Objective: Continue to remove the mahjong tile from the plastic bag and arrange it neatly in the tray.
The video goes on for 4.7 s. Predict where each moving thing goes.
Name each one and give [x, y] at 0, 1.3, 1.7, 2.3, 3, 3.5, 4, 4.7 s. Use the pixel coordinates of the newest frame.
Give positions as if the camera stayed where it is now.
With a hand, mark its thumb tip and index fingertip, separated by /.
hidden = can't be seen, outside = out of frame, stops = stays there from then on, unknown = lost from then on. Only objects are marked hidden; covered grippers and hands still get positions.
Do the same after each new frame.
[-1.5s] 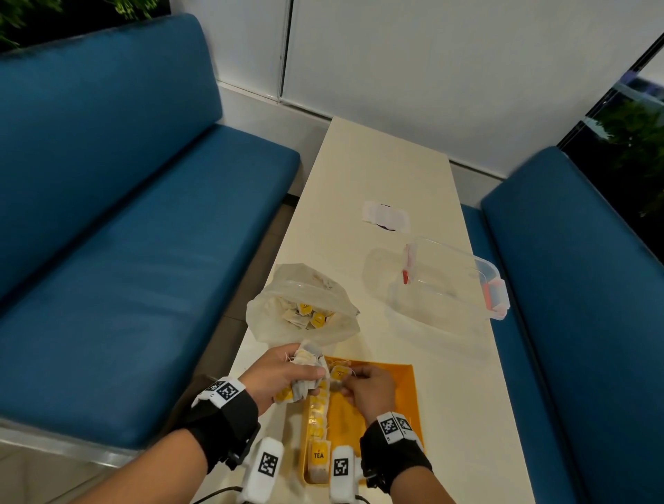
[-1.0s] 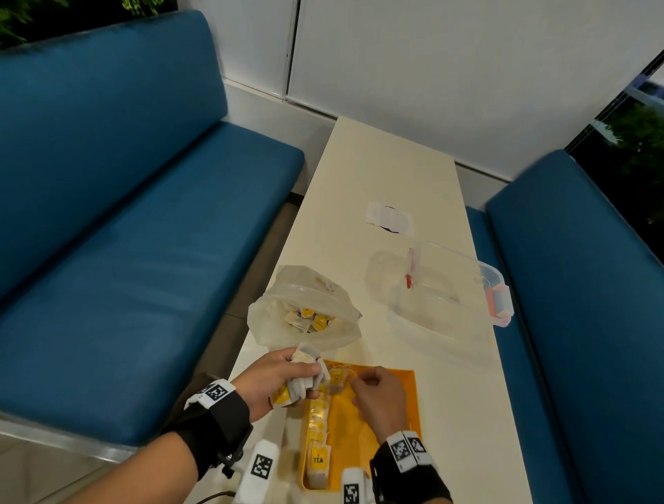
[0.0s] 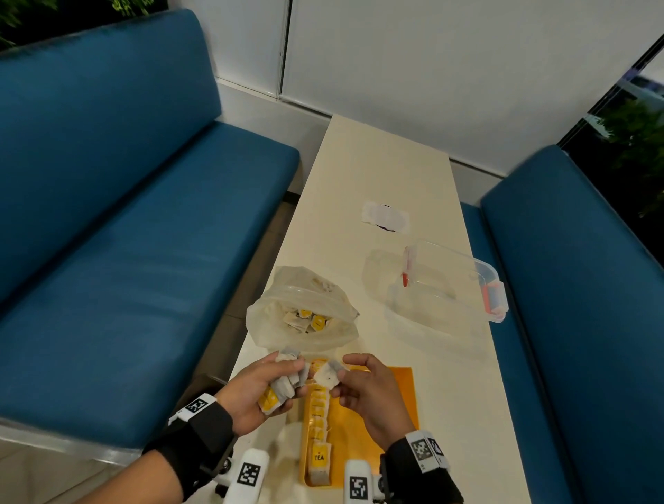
bunch of white tea bags with yellow tags: [282, 385] [293, 371] [300, 376] [299, 374] [311, 381] [301, 380] [308, 381] [288, 376]
tea bag with yellow tag: [329, 374] [347, 384] [341, 386] [335, 380] hidden hidden hidden [335, 370]
left hand: [308, 363]/[306, 358] [314, 381]/[312, 373] [317, 394]/[318, 380] [316, 398]/[317, 381] [331, 405]/[338, 364] [324, 393]/[324, 378] [325, 400]/[335, 377] [308, 391]/[315, 379]
right hand: [339, 373]/[343, 362] [359, 380]/[361, 381] [349, 383]/[350, 382] [339, 379]/[343, 375] [332, 372]/[333, 371] [336, 386]/[333, 378] [331, 355]/[334, 375] [345, 381]/[349, 380]

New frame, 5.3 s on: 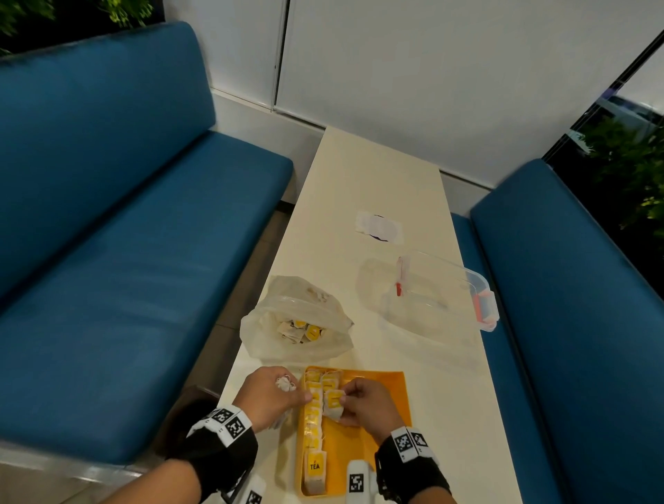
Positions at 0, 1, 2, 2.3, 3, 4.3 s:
bunch of white tea bags with yellow tags: [284, 385] [277, 389] [256, 410] [254, 413] [258, 415] [283, 381]
tea bag with yellow tag: hidden hidden [267, 428] [267, 437] [274, 418] [332, 408]
left hand: [312, 398]/[299, 393] [303, 392]/[295, 393] [278, 378]/[284, 389] [280, 384]/[285, 395] [280, 392]/[287, 396] [307, 400]/[301, 384]
right hand: [341, 398]/[341, 397] [338, 386]/[343, 380] [284, 428]/[248, 419] [276, 434]/[251, 433] [284, 422]/[274, 418] [335, 411]/[339, 404]

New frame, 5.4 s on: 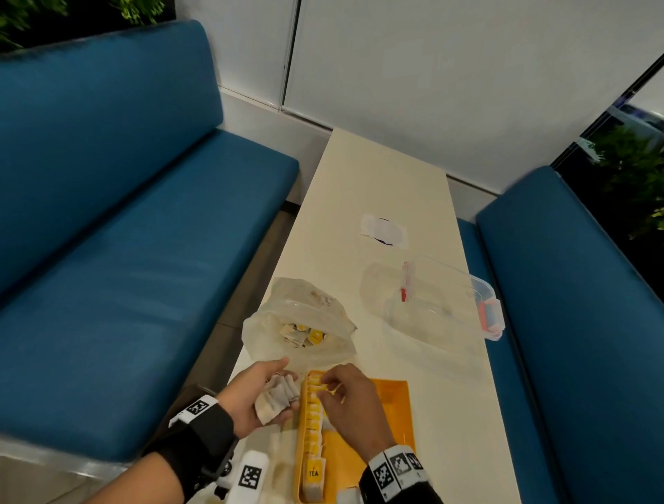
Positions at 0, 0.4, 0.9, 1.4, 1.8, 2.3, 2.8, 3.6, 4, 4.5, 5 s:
bunch of white tea bags with yellow tags: [277, 398] [275, 390] [272, 389] [272, 392] [275, 401] [287, 386] [289, 385] [270, 388] [272, 386] [271, 382] [268, 392]
tea bag with yellow tag: hidden hidden [279, 391] [322, 369] [343, 387] [333, 425] [329, 426] hidden hidden hidden [328, 423]
tea bag with yellow tag: hidden hidden hidden hidden hidden hidden hidden hidden hidden [282, 379] [335, 378]
left hand: [292, 362]/[298, 380] [280, 356]/[304, 372] [279, 359]/[294, 371] [284, 369]/[290, 374] [287, 380]/[290, 384] [313, 405]/[303, 389] [312, 408]/[305, 390] [274, 352]/[291, 371] [274, 352]/[297, 370] [279, 356]/[295, 364] [276, 373]/[283, 378]
right hand: [318, 392]/[319, 384] [274, 416]/[271, 396] [282, 390]/[273, 384] [332, 369]/[327, 368] [352, 384]/[351, 385] [340, 427]/[340, 417] [332, 422]/[339, 414] [285, 405]/[285, 390] [273, 394]/[266, 380] [291, 380]/[282, 374] [344, 370]/[342, 372]

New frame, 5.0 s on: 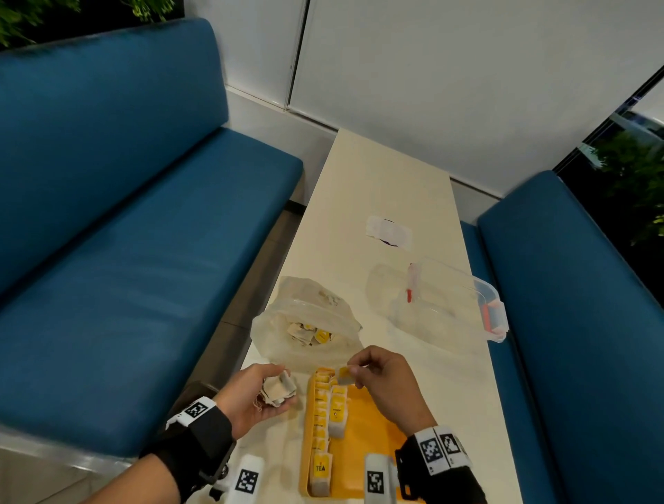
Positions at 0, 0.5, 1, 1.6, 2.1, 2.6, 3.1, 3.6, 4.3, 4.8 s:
bunch of white tea bags with yellow tags: [277, 389] [290, 389] [296, 385] [298, 385] [288, 386] [280, 391] [282, 390] [300, 378] hidden hidden
tea bag with yellow tag: [344, 376] [348, 420] [338, 430] [335, 428] [336, 428] [337, 428] [338, 429] [338, 429] [338, 429] hidden
tea bag with yellow tag: hidden hidden hidden hidden hidden [290, 381] [337, 370] [330, 378] [348, 411] [338, 436]
left hand: [285, 370]/[292, 376] [321, 397]/[307, 390] [321, 413]/[308, 389] [322, 410]/[312, 387] [285, 356]/[305, 374] [288, 359]/[306, 370] [287, 384]/[302, 372] [329, 391]/[323, 382] [314, 392]/[306, 397] [320, 413]/[308, 406]
right hand: [353, 368]/[352, 370] [357, 410]/[358, 414] [343, 418]/[347, 420] [337, 415]/[342, 410] [291, 401]/[293, 385] [296, 380]/[293, 375] [341, 359]/[340, 366] [334, 363]/[333, 367] [353, 405]/[355, 404] [341, 435]/[345, 427]

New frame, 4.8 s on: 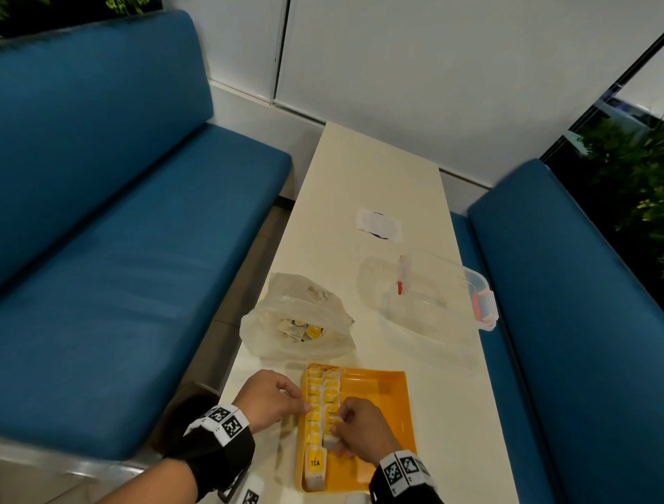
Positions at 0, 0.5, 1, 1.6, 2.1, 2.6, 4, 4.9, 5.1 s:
bunch of white tea bags with yellow tags: hidden hidden [281, 391] [279, 393] [273, 390] hidden hidden [280, 406] [280, 397]
tea bag with yellow tag: hidden hidden hidden [292, 384] [318, 378] [320, 367] [332, 440] stops
left hand: [313, 408]/[301, 401] [312, 410]/[301, 399] [290, 357]/[301, 373] [280, 380]/[299, 367] [289, 374]/[293, 373] [318, 374]/[312, 372] [315, 414]/[304, 390] [282, 357]/[304, 381] [284, 354]/[308, 374]
right hand: [335, 429]/[339, 421] [329, 429]/[339, 415] [290, 401]/[294, 384] [294, 386]/[295, 378] [323, 366]/[319, 372] [326, 356]/[326, 359] [336, 443]/[343, 429] [277, 436]/[277, 395] [278, 417]/[274, 406]

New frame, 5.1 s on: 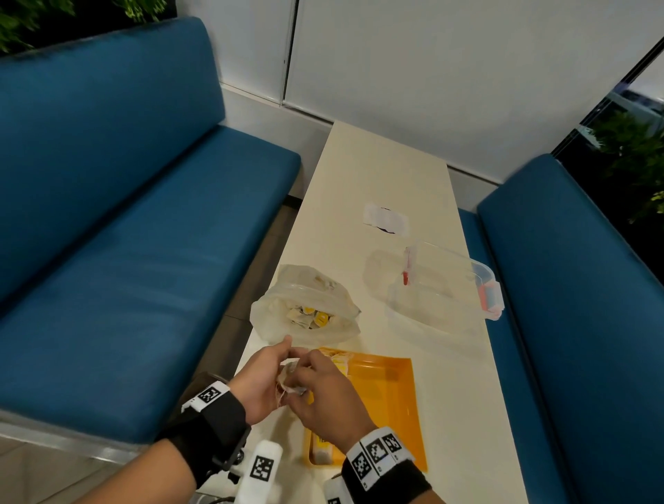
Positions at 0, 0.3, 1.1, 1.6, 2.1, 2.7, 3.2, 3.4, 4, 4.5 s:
tea bag with yellow tag: hidden [302, 368] [324, 349] [348, 389] [350, 428] [341, 427] stops
tea bag with yellow tag: hidden hidden [301, 367] [300, 369] [315, 371] [318, 376] [316, 370] [329, 372] [326, 358] [353, 429]
left hand: [292, 337]/[315, 356] [299, 339]/[313, 353] [305, 365]/[309, 358] [306, 365]/[306, 371] [326, 364]/[317, 379] [329, 372]/[317, 385] [327, 364]/[318, 380] [334, 358]/[329, 375] [328, 369]/[327, 369] [323, 396]/[309, 382]
right hand: [287, 394]/[283, 384] [310, 363]/[306, 359] [332, 345]/[329, 346] [357, 381]/[357, 386] [355, 420]/[355, 422] [345, 417]/[344, 417] [345, 399]/[350, 396] [330, 373]/[335, 366] [338, 355]/[341, 357] [358, 420]/[360, 421]

